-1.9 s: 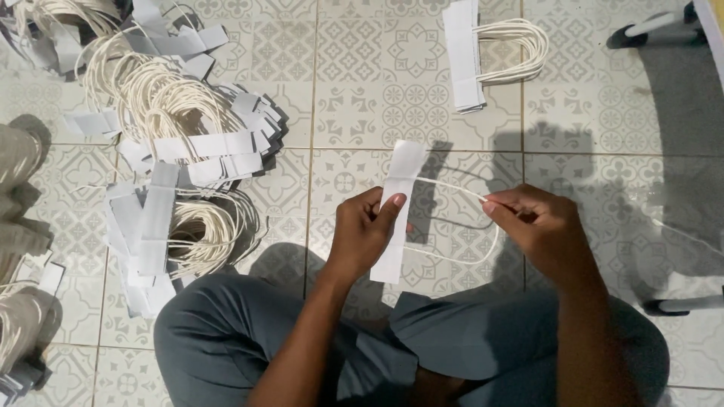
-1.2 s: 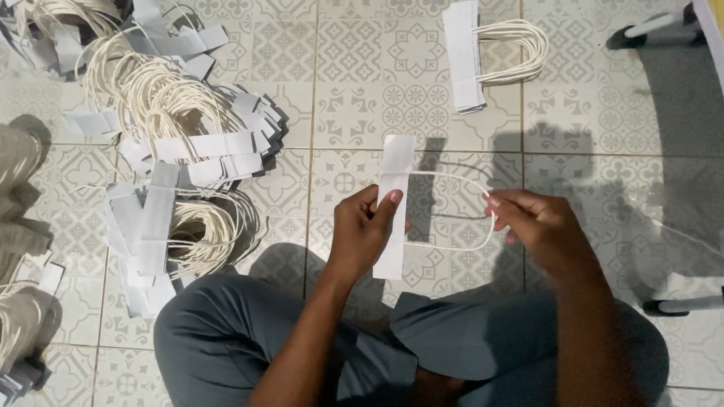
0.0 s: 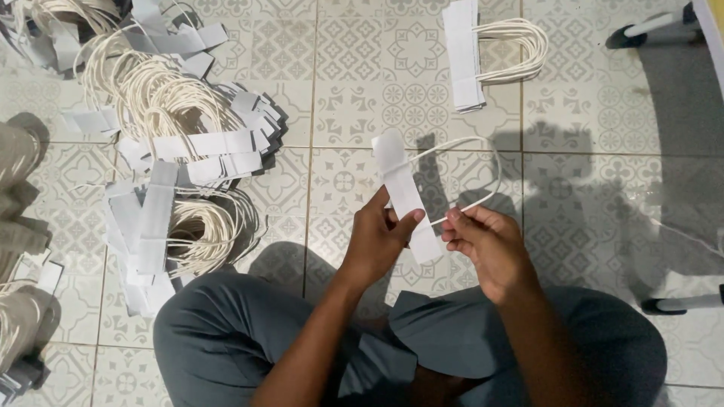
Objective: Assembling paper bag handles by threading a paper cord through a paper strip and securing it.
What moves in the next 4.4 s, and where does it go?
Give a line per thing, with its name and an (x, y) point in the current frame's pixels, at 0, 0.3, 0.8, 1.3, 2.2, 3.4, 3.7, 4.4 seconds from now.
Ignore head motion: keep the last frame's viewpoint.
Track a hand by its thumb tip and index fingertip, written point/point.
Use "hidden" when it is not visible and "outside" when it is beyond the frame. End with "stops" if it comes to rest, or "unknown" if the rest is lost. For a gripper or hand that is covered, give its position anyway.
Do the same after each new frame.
left hand: (421, 212)/(413, 206) (421, 212)/(415, 205) (419, 214)/(415, 222) (422, 215)/(417, 227) (417, 213)/(411, 227) (414, 214)/(412, 222) (414, 215)/(412, 222) (416, 223)/(416, 229)
right hand: (452, 210)/(448, 220) (446, 217)/(448, 213) (451, 214)/(454, 209) (460, 214)/(461, 202) (486, 204)/(485, 194) (501, 199)/(503, 198) (498, 204)/(503, 195) (507, 200)/(514, 192)

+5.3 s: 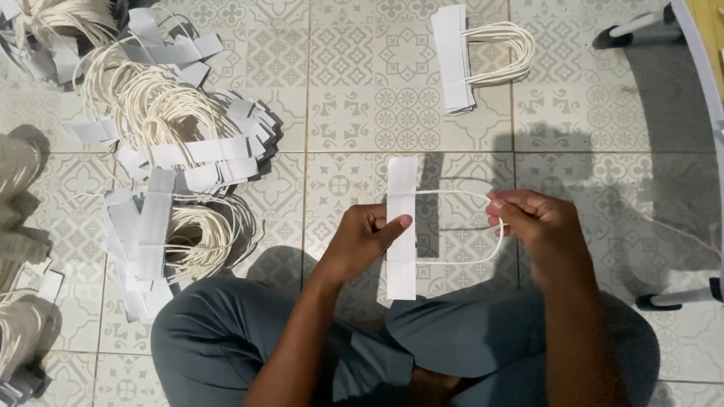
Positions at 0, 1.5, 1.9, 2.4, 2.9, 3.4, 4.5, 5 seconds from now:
white paper strip with cord loop handle: (403, 228) (404, 247) (410, 255) (412, 255) (400, 245) (402, 246) (403, 244) (396, 239)
left hand: (402, 220)/(398, 240) (411, 220)/(391, 247) (421, 227)/(397, 256) (420, 225)/(399, 255) (406, 218)/(390, 247) (409, 218)/(393, 248) (408, 217)/(397, 244) (398, 214)/(388, 241)
right hand: (496, 203)/(492, 198) (463, 231)/(456, 230) (451, 231)/(446, 226) (445, 226)/(437, 226) (468, 227)/(464, 225) (458, 224)/(455, 216) (463, 222)/(457, 227) (472, 226)/(464, 227)

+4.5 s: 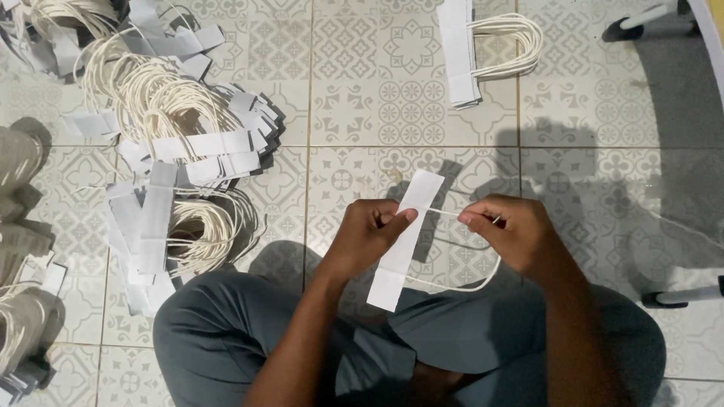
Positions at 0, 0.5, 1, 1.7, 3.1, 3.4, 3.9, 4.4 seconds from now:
white paper strip with cord loop handle: (405, 240) (398, 235) (394, 230) (396, 221) (398, 216) (404, 219) (402, 216) (404, 213)
left hand: (410, 213)/(399, 240) (401, 209)/(390, 237) (394, 204)/(389, 232) (394, 199)/(391, 224) (407, 204)/(405, 201) (414, 228)/(407, 208) (414, 223)/(408, 211) (420, 230)/(414, 206)
right hand: (466, 218)/(460, 223) (475, 222)/(467, 223) (487, 212)/(477, 219) (493, 207)/(486, 198) (488, 197)/(485, 192) (495, 200)/(495, 194) (457, 211)/(460, 199) (457, 218)/(463, 197)

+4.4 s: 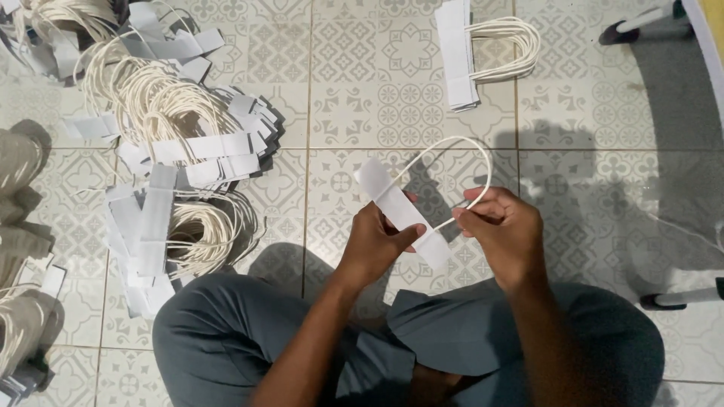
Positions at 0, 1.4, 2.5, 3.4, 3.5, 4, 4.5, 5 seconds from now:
white paper strip with cord loop handle: (404, 213) (400, 212) (409, 218) (412, 223) (411, 224) (412, 226) (413, 226) (403, 243)
left hand: (420, 230)/(414, 205) (416, 228)/(409, 211) (416, 237)/(412, 224) (420, 244)/(415, 229) (422, 243)/(417, 229) (421, 245)/(417, 230) (419, 223)/(416, 225) (410, 208)/(403, 236)
right hand: (457, 217)/(463, 197) (449, 215)/(455, 201) (483, 196)/(494, 190) (498, 191)/(505, 185) (502, 191)/(507, 185) (499, 192)/(505, 187) (500, 194)/(505, 187) (474, 217)/(469, 210)

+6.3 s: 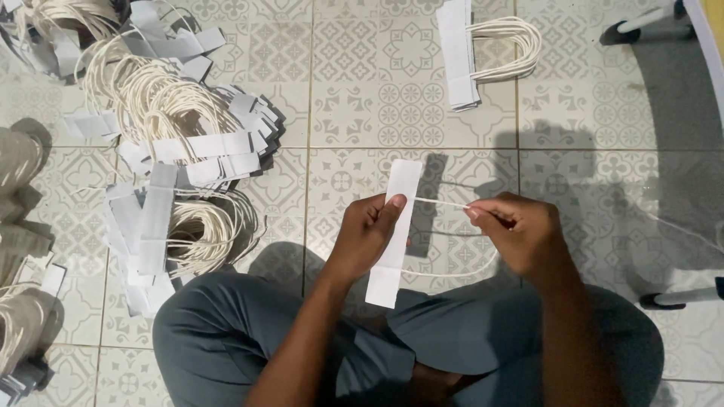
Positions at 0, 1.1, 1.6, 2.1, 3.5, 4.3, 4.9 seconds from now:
white paper strip with cord loop handle: (396, 234) (397, 240) (405, 261) (407, 259) (404, 250) (401, 231) (402, 235)
left hand: (402, 192)/(399, 234) (399, 206)/(390, 248) (404, 234)/(400, 273) (396, 238)/(407, 271) (417, 258)/(408, 250) (412, 237)/(404, 239) (413, 241)/(405, 243)
right hand: (473, 214)/(469, 210) (509, 218)/(500, 218) (505, 232)/(508, 225) (470, 256)/(469, 245) (470, 244)/(475, 235) (472, 227)/(481, 217) (452, 235)/(466, 223)

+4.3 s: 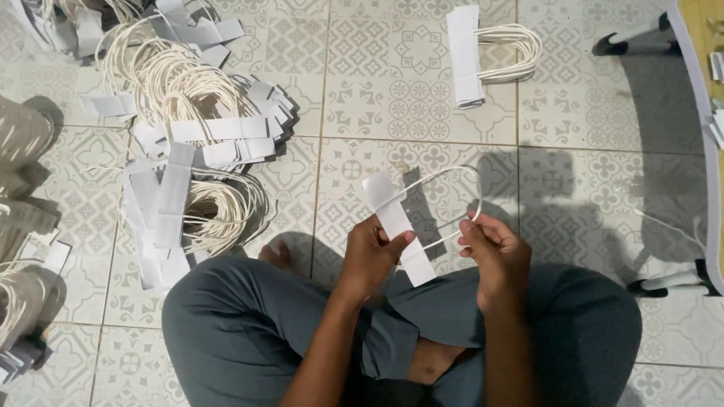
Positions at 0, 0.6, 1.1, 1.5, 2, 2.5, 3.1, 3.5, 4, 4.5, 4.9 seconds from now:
white paper strip with cord loop handle: (399, 228) (401, 232) (400, 233) (399, 232) (402, 235) (410, 250) (404, 241) (407, 246) (398, 239) stops
left hand: (411, 233)/(403, 235) (412, 236)/(404, 238) (412, 238)/(404, 238) (411, 236)/(404, 237) (412, 241)/(408, 240) (420, 260)/(418, 252) (406, 224)/(414, 241) (412, 231)/(416, 248) (398, 222)/(407, 237) (395, 221)/(406, 235) (394, 218)/(403, 236)
right hand: (466, 224)/(473, 216) (447, 232)/(459, 222) (441, 238)/(451, 223) (444, 240)/(449, 224) (462, 236)/(465, 222) (471, 229)/(496, 199) (469, 232)/(462, 228) (460, 229)/(457, 230) (466, 236)/(482, 222) (472, 231)/(485, 222) (481, 235)/(483, 234)

